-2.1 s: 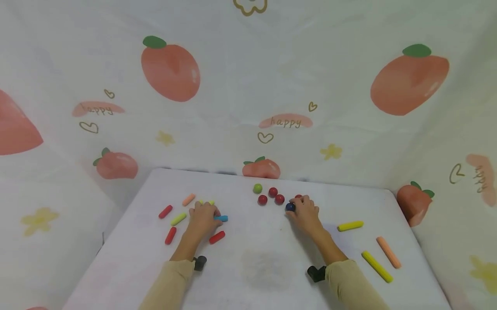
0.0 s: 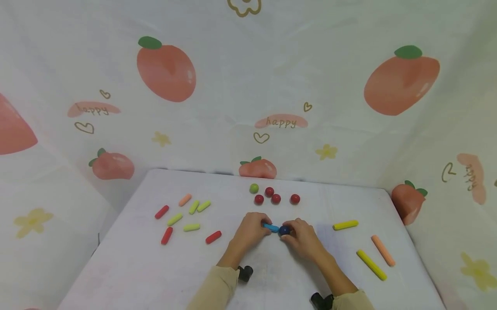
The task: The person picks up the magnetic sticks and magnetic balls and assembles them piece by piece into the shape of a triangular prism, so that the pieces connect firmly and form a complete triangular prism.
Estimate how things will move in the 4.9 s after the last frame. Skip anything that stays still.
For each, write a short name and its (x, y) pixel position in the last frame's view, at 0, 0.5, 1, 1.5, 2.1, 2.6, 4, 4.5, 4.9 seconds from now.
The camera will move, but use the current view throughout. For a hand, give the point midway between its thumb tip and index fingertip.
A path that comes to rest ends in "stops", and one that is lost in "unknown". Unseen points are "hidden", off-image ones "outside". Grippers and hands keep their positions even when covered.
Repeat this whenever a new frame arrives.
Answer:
red magnetic ball: (259, 200) (259, 200) (259, 199) (257, 203) (256, 229) stops
short red magnetic stick: (213, 237) (213, 237) (213, 237) (213, 237) (213, 237) hidden (259, 212) (260, 217) (260, 219)
left hand: (270, 231) (270, 231) (258, 198) (258, 205) (256, 233) (229, 227) (261, 212) (262, 215) (251, 189)

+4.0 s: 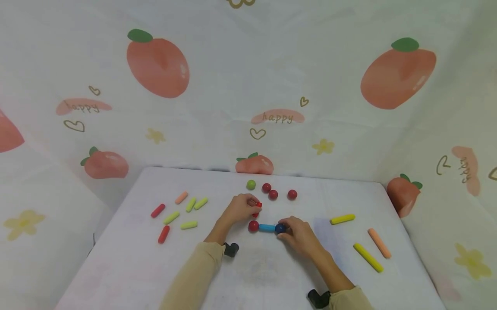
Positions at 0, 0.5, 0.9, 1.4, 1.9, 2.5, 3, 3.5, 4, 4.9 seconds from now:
short blue magnetic stick: (267, 228) (267, 228) (267, 228) (267, 228) (267, 228) (267, 228) (267, 228) (260, 230) (259, 213) (260, 214)
dark blue magnetic ball: (280, 229) (280, 229) (280, 229) (280, 230) (280, 230) (279, 230) (278, 231) (271, 237) (251, 223) (252, 225)
red magnetic ball: (253, 226) (253, 226) (253, 226) (253, 226) (253, 226) (253, 226) (252, 228) (251, 222) (265, 205) (265, 205)
short red magnetic stick: (257, 209) (258, 214) (258, 216) (258, 216) (258, 216) (258, 216) (258, 216) (261, 215) (272, 214) (272, 214)
green magnetic ball: (251, 184) (251, 184) (251, 184) (252, 185) (262, 197) (264, 205) (261, 206) (269, 207) (280, 223) (280, 224)
left hand: (258, 208) (260, 212) (248, 186) (252, 184) (260, 199) (260, 204) (252, 227) (250, 219) (251, 227) (195, 221)
right hand: (277, 232) (276, 232) (276, 232) (276, 234) (276, 233) (274, 232) (262, 207) (264, 212) (276, 227) (275, 228)

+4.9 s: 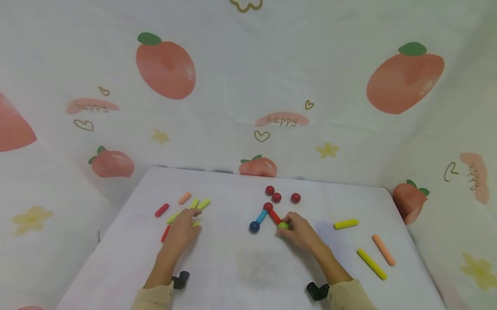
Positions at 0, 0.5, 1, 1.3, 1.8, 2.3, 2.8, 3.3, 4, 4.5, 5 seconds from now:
short lime magnetic stick: (196, 224) (201, 226) (242, 219) (266, 221) (271, 226) stops
short lime magnetic stick: (203, 204) (203, 204) (203, 204) (203, 204) (203, 204) (203, 204) (203, 204) (203, 204) (210, 200) (219, 203) (248, 212)
left hand: (198, 221) (199, 227) (244, 220) (266, 225) (271, 228) (253, 226) (252, 227) (252, 228) (209, 201) (219, 202) (247, 208)

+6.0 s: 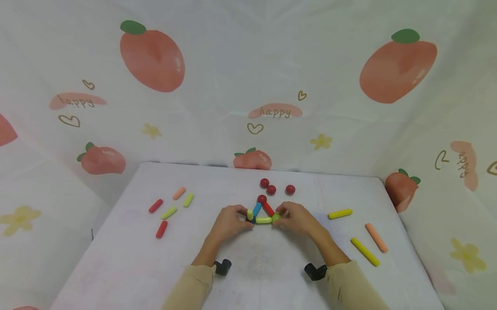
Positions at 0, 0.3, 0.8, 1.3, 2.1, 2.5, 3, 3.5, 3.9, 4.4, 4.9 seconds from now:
short blue magnetic stick: (257, 209) (257, 209) (257, 209) (257, 209) (257, 209) (262, 211) (270, 213) (271, 214) (277, 211) stops
dark blue magnetic ball: (252, 220) (251, 220) (251, 220) (251, 219) (250, 220) (250, 215) (263, 203) (268, 203) (273, 200) stops
red magnetic ball: (262, 199) (262, 199) (262, 199) (262, 199) (262, 199) (274, 209) (278, 223) (277, 225) (278, 226) (280, 222) (280, 222)
short red magnetic stick: (268, 208) (268, 208) (268, 208) (268, 208) (268, 208) (271, 219) (263, 225) (262, 223) (270, 221) stops
green magnetic ball: (276, 219) (276, 221) (276, 221) (276, 221) (276, 221) (269, 233) (251, 222) (249, 219) (257, 219) stops
short lime magnetic stick: (264, 220) (264, 220) (264, 220) (264, 220) (264, 220) (259, 223) (258, 213) (259, 211) (266, 208) stops
short lime magnetic stick: (250, 214) (250, 215) (250, 215) (250, 215) (250, 215) (252, 210) (266, 198) (269, 198) (274, 196) stops
red magnetic ball: (271, 189) (271, 189) (271, 190) (257, 196) (251, 207) (251, 202) (266, 191) (271, 190) (276, 188) stops
short lime magnetic stick: (189, 200) (189, 200) (189, 200) (189, 200) (189, 200) (189, 200) (189, 200) (189, 200) (193, 195) (233, 193) (255, 210)
left hand: (249, 222) (249, 222) (249, 222) (249, 222) (249, 222) (244, 215) (253, 224) (221, 198) (191, 194) (231, 194) (255, 209)
right hand: (272, 219) (272, 195) (269, 192) (254, 199) (254, 202) (269, 210) (274, 226) stops

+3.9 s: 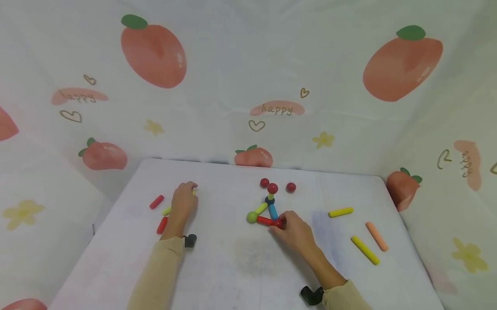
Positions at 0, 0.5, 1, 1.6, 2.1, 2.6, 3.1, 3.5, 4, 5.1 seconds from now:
short blue magnetic stick: (273, 212) (273, 212) (273, 212) (273, 212) (273, 212) (273, 212) (279, 205) (273, 201) (268, 198) (262, 198)
dark blue magnetic ball: (269, 201) (269, 201) (269, 201) (269, 201) (269, 201) (269, 201) (269, 197) (262, 197) (256, 197) (254, 203)
red magnetic ball: (279, 224) (281, 220) (280, 220) (290, 220) (290, 220) (289, 218) (290, 211) (285, 205) (279, 196) (269, 189)
short red magnetic stick: (265, 220) (265, 220) (265, 220) (265, 220) (265, 220) (265, 220) (279, 216) (278, 211) hidden (273, 198)
green magnetic ball: (252, 217) (252, 217) (252, 217) (252, 217) (252, 217) (252, 217) (266, 221) (267, 221) (275, 218) (279, 211)
short lime magnetic stick: (271, 196) (271, 196) (271, 196) (271, 196) (271, 196) (271, 196) (271, 192) (262, 192) (256, 195) (255, 199)
red magnetic ball: (273, 189) (273, 189) (273, 189) (273, 189) (273, 189) (273, 189) (272, 184) (263, 185) (257, 187) (255, 191)
short lime magnetic stick: (194, 192) (233, 191) (256, 208) (264, 211) (264, 211) (264, 211) (266, 215) (268, 217) (275, 214) (279, 206)
red magnetic ball: (265, 183) (265, 183) (265, 183) (265, 183) (262, 179) (264, 198) (266, 206) (269, 208) (276, 205) (280, 198)
left hand: (192, 191) (232, 191) (256, 207) (257, 183) (261, 180) (263, 198) (258, 197) (258, 195) (256, 201) (253, 206)
right hand: (273, 227) (275, 223) (275, 224) (284, 224) (284, 223) (283, 222) (285, 213) (277, 224) (275, 222) (330, 208)

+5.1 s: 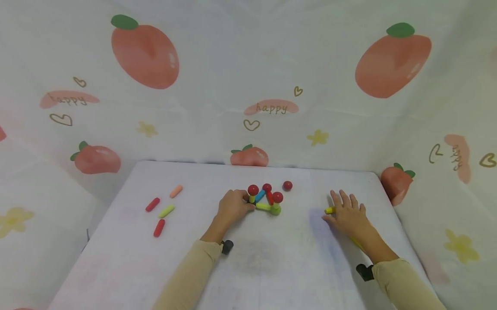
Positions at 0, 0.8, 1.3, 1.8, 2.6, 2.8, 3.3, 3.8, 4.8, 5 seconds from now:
long yellow magnetic stick: (332, 210) (289, 178) (265, 188) (265, 197) stops
left hand: (250, 205) (250, 205) (250, 205) (250, 206) (250, 206) (250, 206) (250, 206) (250, 206) (181, 202) (163, 216)
right hand: (327, 205) (286, 181) (261, 189) (264, 201) (263, 201) (262, 200) (270, 207) (270, 207) (274, 210) (273, 210)

